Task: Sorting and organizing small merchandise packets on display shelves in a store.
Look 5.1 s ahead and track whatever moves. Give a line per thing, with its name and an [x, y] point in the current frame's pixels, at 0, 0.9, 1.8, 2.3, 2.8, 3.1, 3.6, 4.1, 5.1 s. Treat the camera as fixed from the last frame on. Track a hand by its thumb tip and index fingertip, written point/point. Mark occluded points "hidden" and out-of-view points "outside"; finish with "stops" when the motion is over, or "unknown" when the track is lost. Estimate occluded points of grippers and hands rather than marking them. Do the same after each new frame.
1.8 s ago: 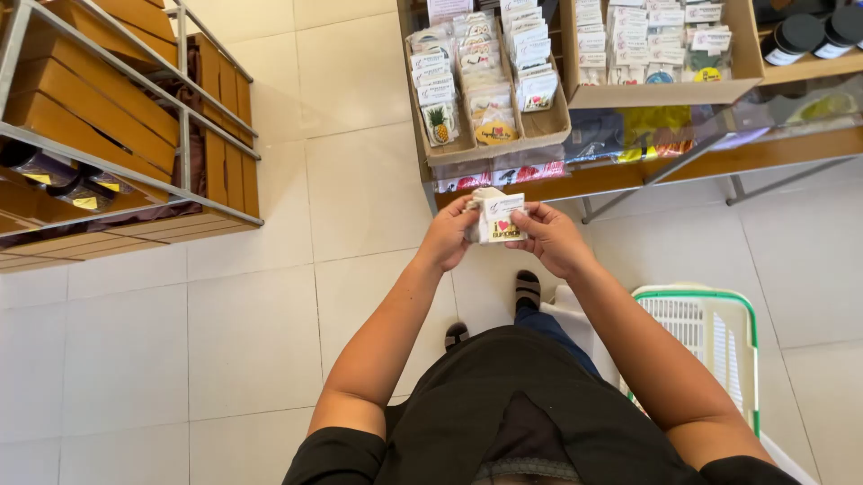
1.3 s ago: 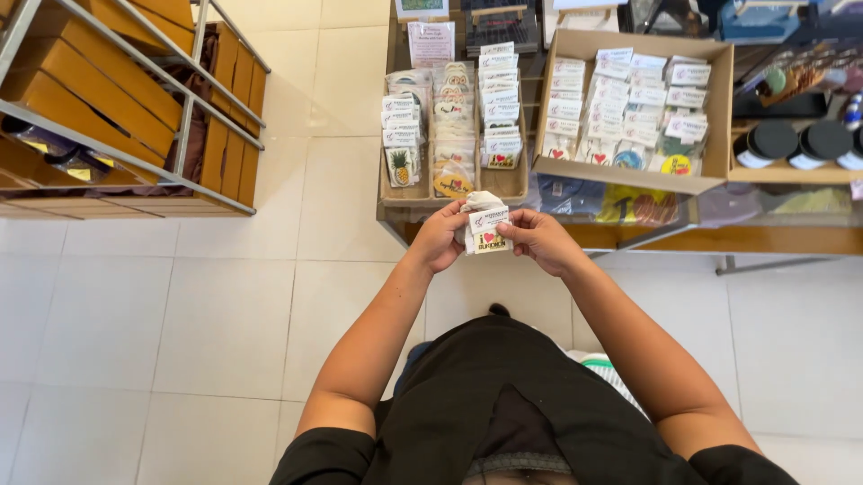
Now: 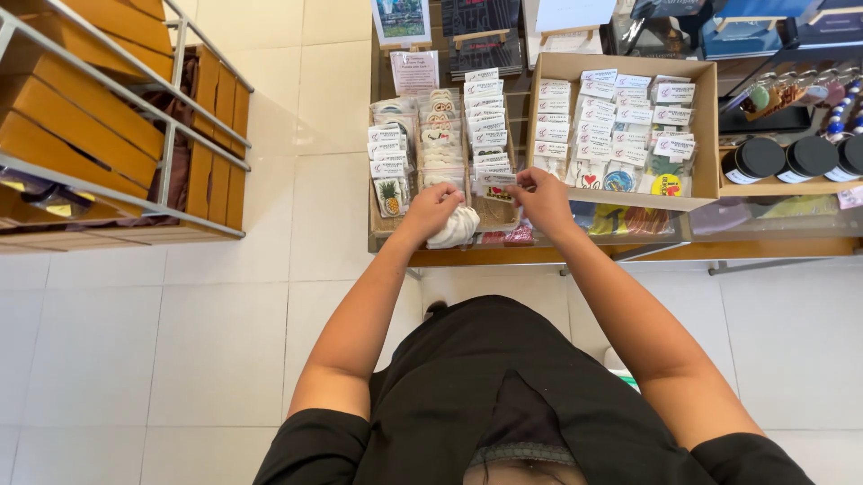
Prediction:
white cloth: [454, 226] [461, 226] [467, 229] [471, 237] [473, 286] [454, 369] [509, 475] outside [604, 484]
left hand: [462, 196]/[465, 199] [468, 199]/[473, 189] [475, 201]/[475, 184] [468, 205]/[466, 195] [465, 259]/[468, 250] [451, 347]/[458, 337] [510, 450]/[522, 453] outside outside/[605, 479]
right hand: [505, 191]/[512, 186] [503, 186]/[507, 166] [487, 199]/[500, 181] [489, 201]/[499, 182] [506, 272]/[490, 270] [457, 372]/[462, 350] [511, 480]/[521, 466] outside outside

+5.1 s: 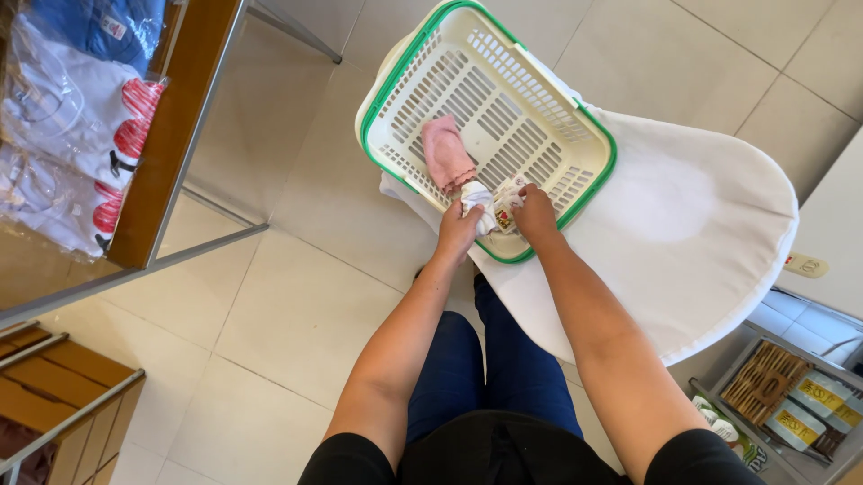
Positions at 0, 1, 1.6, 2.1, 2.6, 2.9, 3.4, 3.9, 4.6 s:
white cloth: [476, 205] [426, 242] [231, 395] outside outside outside outside outside outside
'I love' souvenir packet: [510, 206] [469, 249] [253, 312] outside outside outside outside outside outside
left hand: [483, 207]/[477, 198] [428, 248]/[416, 217] [226, 406]/[211, 361] outside outside outside outside outside outside
right hand: [513, 211]/[521, 197] [466, 235]/[467, 212] [289, 268]/[286, 251] [87, 420]/[78, 411] outside outside outside outside outside

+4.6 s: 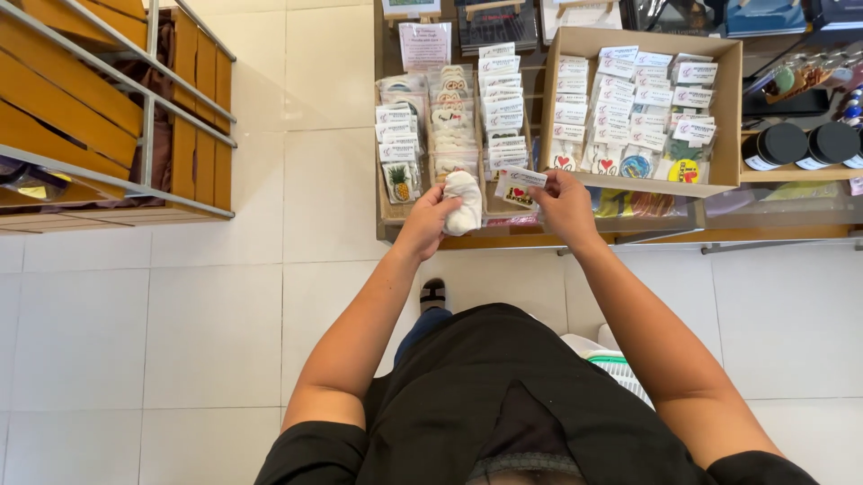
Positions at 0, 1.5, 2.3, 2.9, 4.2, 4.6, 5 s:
white cloth: [461, 202] [461, 219] [521, 363] [544, 469] [561, 444] [553, 461] [476, 444]
'I love' souvenir packet: [519, 187] [503, 164] [511, 168] stops
'I love' souvenir packet: hidden hidden hidden [599, 470] [599, 450] [579, 454] [530, 434]
left hand: [459, 199]/[458, 185] [458, 214]/[455, 197] [536, 372]/[533, 351] [566, 475]/[553, 476] [573, 449]/[573, 440] [565, 476]/[555, 437] [487, 452]/[469, 420]
right hand: [526, 193]/[534, 183] [527, 183]/[508, 154] [564, 359]/[569, 351] [596, 474]/[598, 471] [597, 455]/[623, 456] [575, 463]/[588, 449] [537, 440]/[536, 427]

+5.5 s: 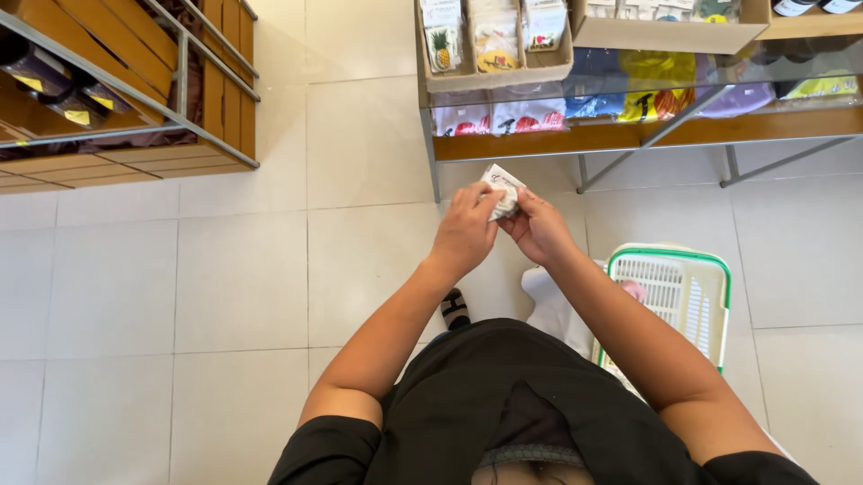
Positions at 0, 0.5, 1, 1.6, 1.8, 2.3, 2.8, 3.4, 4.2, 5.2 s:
white cloth: [498, 206] [485, 149] [537, 107] [536, 105] [554, 116] [547, 122] [533, 155] [559, 167] [577, 144] [507, 37]
'I love' souvenir packet: [503, 187] [505, 162] [553, 127] [547, 136] [550, 144] [544, 154] [550, 165] [584, 139] [591, 111] [545, 47]
left hand: [490, 218]/[504, 195] [483, 164]/[496, 142] [533, 117]/[551, 95] [536, 112]/[550, 105] [545, 122]/[564, 115] [533, 119]/[553, 118] [535, 157]/[542, 139] [562, 154]/[561, 135] [578, 131]/[565, 111] [494, 41]/[513, 22]
right hand: [523, 189]/[509, 186] [527, 156]/[511, 152] [560, 138]/[559, 120] [554, 146]/[552, 126] [551, 148]/[548, 129] [554, 158]/[549, 144] [565, 162]/[567, 153] [596, 137]/[600, 131] [603, 117]/[615, 111] [557, 50]/[563, 37]

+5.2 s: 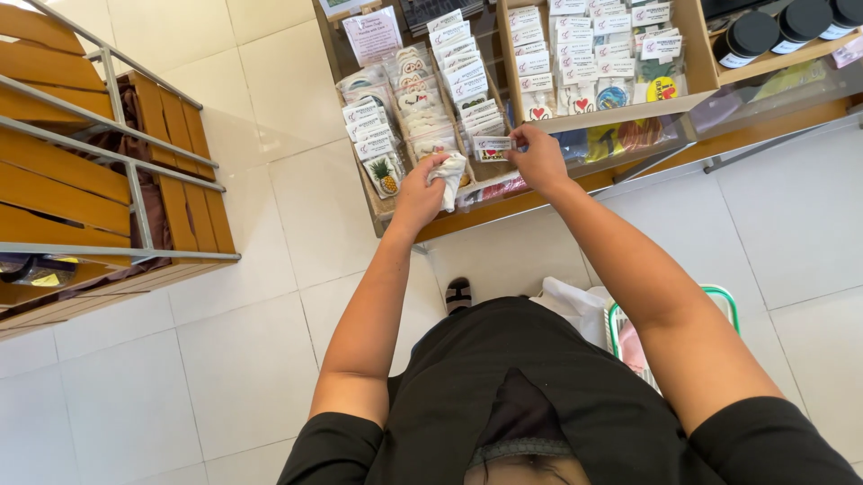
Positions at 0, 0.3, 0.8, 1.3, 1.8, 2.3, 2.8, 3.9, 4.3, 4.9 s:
white cloth: [449, 176] [445, 174] [449, 179] [533, 217] [655, 348] [683, 433] [659, 405] [658, 433] [680, 484] outside
'I love' souvenir packet: hidden hidden hidden hidden [651, 409] [651, 409] [659, 409] [695, 423] outside outside
left hand: [437, 185]/[451, 159] [431, 183]/[448, 156] [437, 185]/[455, 162] [522, 220]/[546, 202] [657, 356]/[670, 332] [697, 436]/[698, 418] [667, 408]/[663, 388] [675, 429]/[670, 415] [703, 477]/[696, 476] outside
right hand: [505, 158]/[508, 143] [499, 155]/[501, 143] [504, 149]/[505, 133] [574, 202]/[574, 189] [632, 379]/[635, 367] [666, 452]/[671, 443] [650, 416]/[660, 409] [690, 426]/[692, 420] outside/[715, 476] outside

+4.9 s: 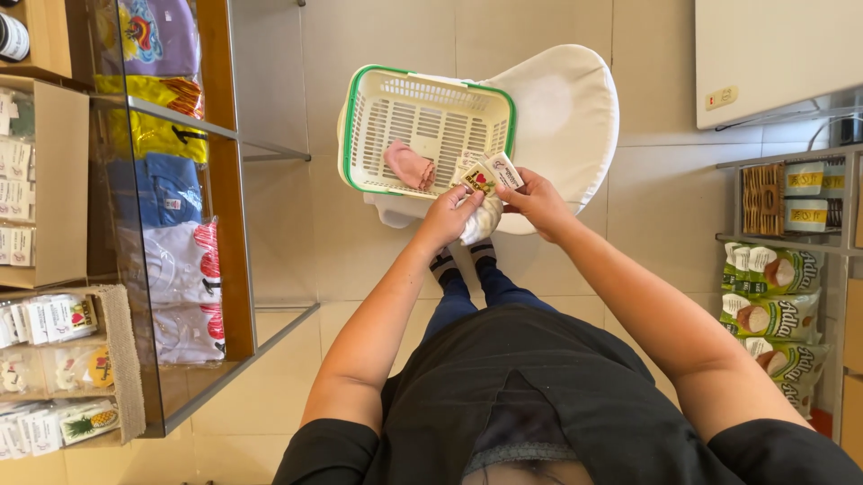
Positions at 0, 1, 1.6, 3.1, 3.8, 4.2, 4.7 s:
white cloth: [480, 221] [556, 170] [587, 150] [525, 150] [417, 149] [360, 138] [271, 112]
'I love' souvenir packet: [489, 176] [567, 165] [581, 171] [573, 108] [410, 102] [356, 87] [276, 89]
left hand: [484, 194]/[484, 202] [535, 180]/[558, 168] [570, 154]/[591, 151] [519, 143]/[512, 129] [408, 135]/[401, 113] [346, 131]/[339, 111] [282, 130]/[265, 99]
right hand: [496, 188]/[497, 176] [567, 168]/[561, 164] [580, 172]/[571, 167] [581, 111]/[595, 118] [419, 97]/[437, 105] [376, 84]/[389, 86] [310, 84]/[303, 82]

